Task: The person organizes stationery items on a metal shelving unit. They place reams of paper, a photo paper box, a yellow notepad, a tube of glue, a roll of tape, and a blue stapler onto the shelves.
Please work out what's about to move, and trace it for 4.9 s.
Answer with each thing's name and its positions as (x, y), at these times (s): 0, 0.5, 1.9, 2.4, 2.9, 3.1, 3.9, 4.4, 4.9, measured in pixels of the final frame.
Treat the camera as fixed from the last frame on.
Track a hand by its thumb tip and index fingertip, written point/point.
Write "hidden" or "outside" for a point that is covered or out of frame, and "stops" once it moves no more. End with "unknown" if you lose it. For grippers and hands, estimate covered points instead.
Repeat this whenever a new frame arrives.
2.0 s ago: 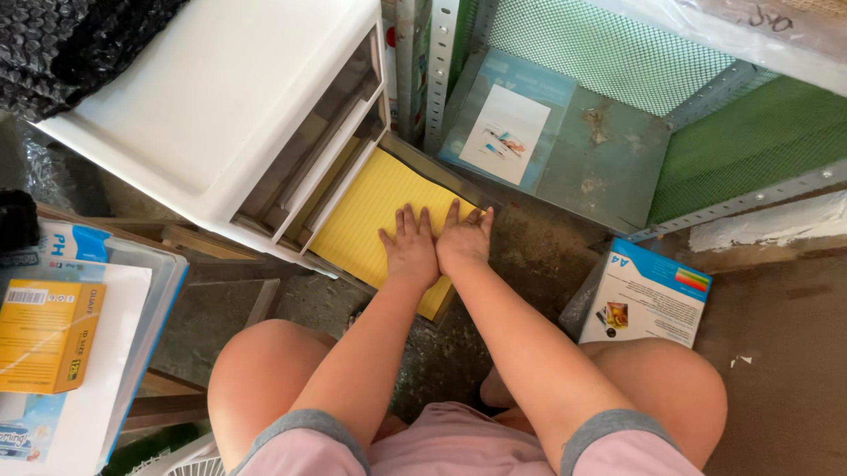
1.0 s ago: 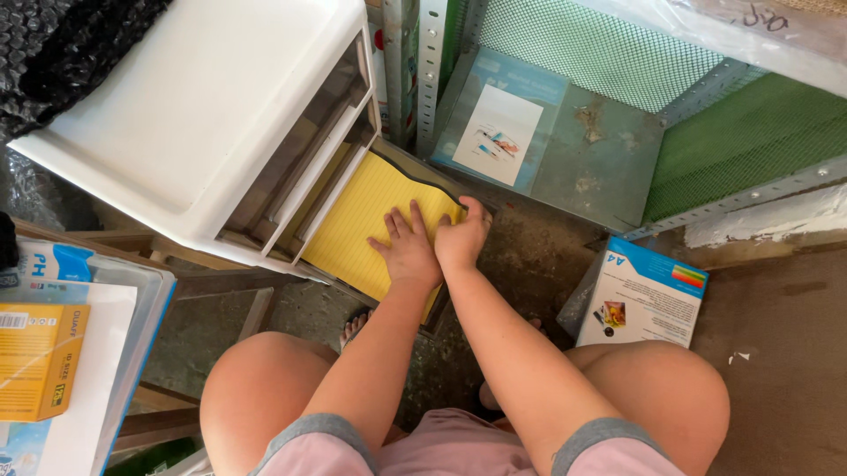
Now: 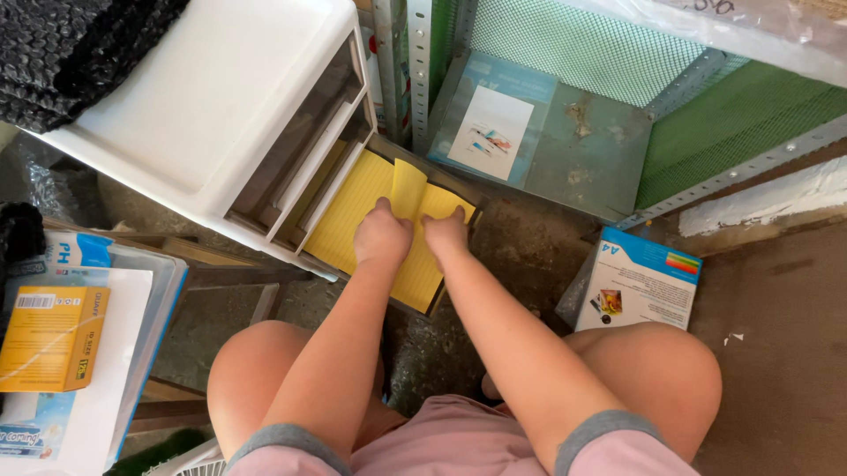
yellow lined notepad: (381, 225) (373, 226) (369, 214) (369, 212) (385, 214) (392, 214) (412, 213) (576, 223) (595, 140)
left hand: (401, 230)/(392, 221) (400, 234)/(413, 216) (419, 227)/(419, 219) (426, 226)/(429, 215) (436, 269)/(425, 294) (401, 274)/(410, 321) (440, 291)/(437, 295) (590, 339)/(575, 344) (533, 205)/(528, 209)
right hand: (419, 217)/(462, 208) (424, 213)/(450, 220) (431, 203)/(474, 185) (424, 188)/(436, 202) (442, 224)/(444, 210) (447, 218)/(449, 207) (492, 216)/(494, 198) (681, 278)/(672, 255) (627, 222)/(640, 217)

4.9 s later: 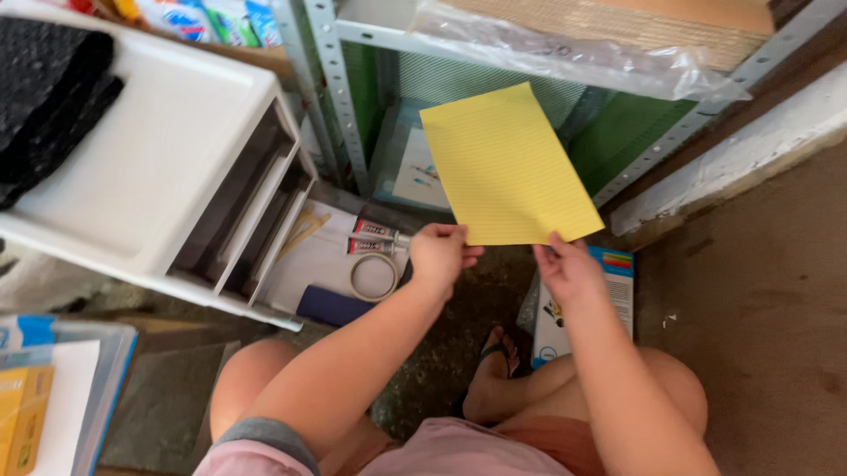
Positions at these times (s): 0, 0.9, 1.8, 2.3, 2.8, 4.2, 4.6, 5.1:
yellow lined notepad: (507, 169) (522, 170) (525, 177) (522, 182) (513, 166) stops
B-7000 glue tube: (375, 247) (375, 247) (375, 247) (375, 247) (375, 247) (368, 242) (372, 235) (395, 102)
left hand: (466, 231)/(464, 235) (471, 205)/(473, 202) (484, 208)/(476, 203) (484, 214)/(476, 208) (506, 203)/(489, 195) (364, 255)/(354, 243) (360, 234)/(352, 235) (378, 122)/(356, 97)
right hand: (554, 235)/(565, 229) (532, 215)/(538, 216) (538, 214)/(541, 216) (533, 219)/(535, 222) (523, 219)/(525, 233) (389, 248)/(384, 241) (391, 246)/(383, 235) (442, 132)/(433, 121)

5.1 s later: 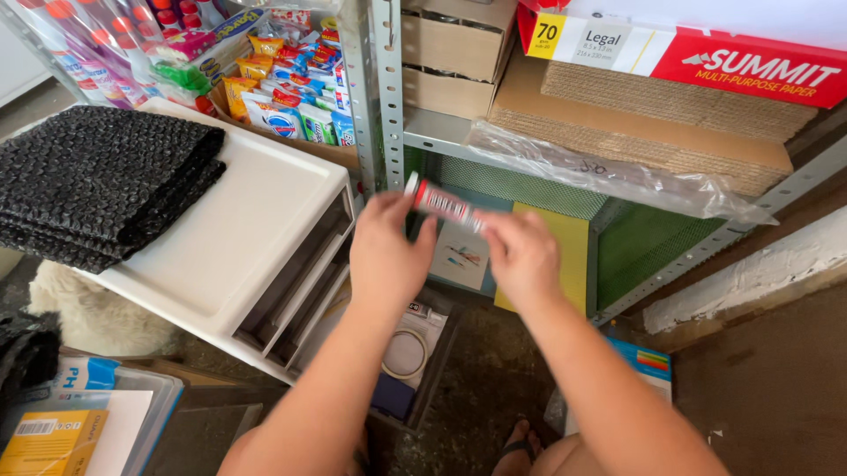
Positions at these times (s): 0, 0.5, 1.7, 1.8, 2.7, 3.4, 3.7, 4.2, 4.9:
B-7000 glue tube: (447, 206) (457, 91) (436, 123) stops
B-7000 glue tube: (420, 311) (420, 311) (420, 311) (420, 311) (407, 310) (407, 313) (417, 249) (462, 85) (452, 101)
left hand: (433, 227)/(415, 204) (446, 137)/(435, 98) (423, 250)/(415, 229) (421, 268)/(414, 253) (406, 326)/(403, 308) (396, 305)/(388, 306) (401, 256)/(396, 241) (419, 85)/(423, 84) (417, 99)/(421, 98)
right hand: (487, 235)/(480, 226) (502, 120)/(487, 105) (436, 234)/(430, 232) (431, 261)/(424, 257) (427, 321)/(420, 306) (424, 329)/(418, 319) (451, 278)/(443, 267) (504, 107)/(488, 90) (482, 110)/(475, 106)

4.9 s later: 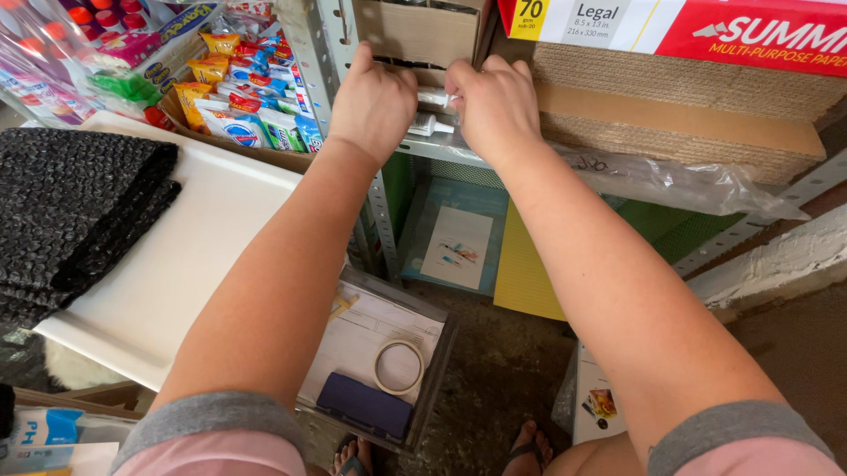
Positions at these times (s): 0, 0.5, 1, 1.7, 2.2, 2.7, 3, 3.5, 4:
B-7000 glue tube: (430, 97) (430, 109) hidden hidden (415, 110) stops
roll of white tape: (398, 368) (398, 368) (398, 368) (398, 368) (393, 376) (394, 377) (390, 370) (385, 379) (390, 280)
left hand: (388, 98)/(392, 95) (392, 113)/(396, 122) unknown
right hand: (464, 106)/(455, 102) (463, 117)/(455, 116) (464, 141)/(471, 145) (420, 391)/(404, 347) (415, 388)/(401, 353) (410, 412)/(402, 350) (398, 407)/(399, 345) (392, 417)/(392, 356) (397, 321)/(418, 250)

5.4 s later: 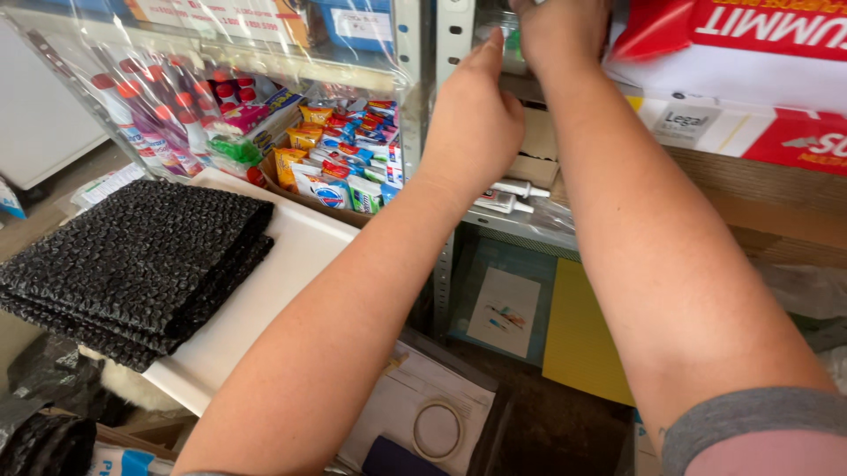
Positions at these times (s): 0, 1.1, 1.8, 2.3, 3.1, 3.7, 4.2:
roll of white tape: (438, 430) (438, 430) (438, 430) (441, 435) (455, 376) (547, 188) (558, 131)
left hand: (495, 103)/(500, 35) (517, 156)/(517, 126) (427, 433)/(423, 420) (423, 430)/(425, 424) (431, 368)/(439, 351) (483, 185)/(511, 182) (502, 125)/(520, 121)

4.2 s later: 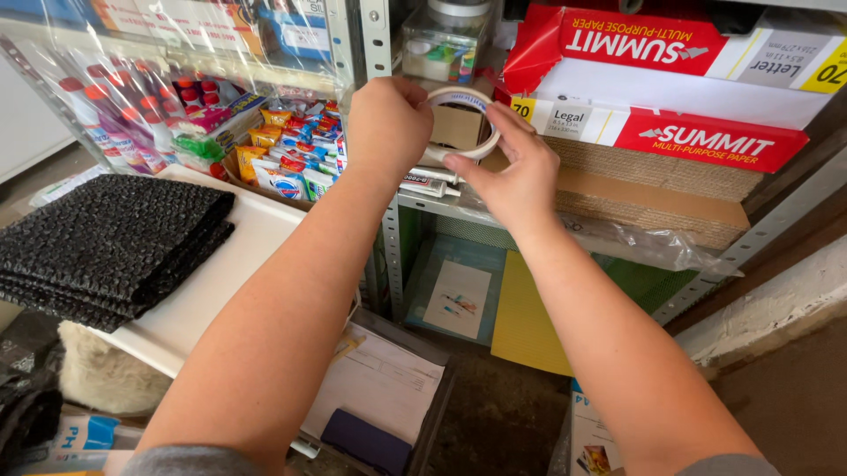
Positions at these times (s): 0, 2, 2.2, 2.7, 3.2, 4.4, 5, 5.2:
dark blue plastic case: (367, 442) (367, 442) (367, 442) (367, 442) (373, 447) (400, 346) (507, 242) (518, 203)
left hand: (414, 119)/(430, 117) (421, 199)/(435, 163) (417, 312)/(427, 276) (364, 416)/(368, 407) (355, 430)/(356, 430) (387, 339)/(359, 321) (472, 200)/(460, 199) (491, 167)/(489, 167)

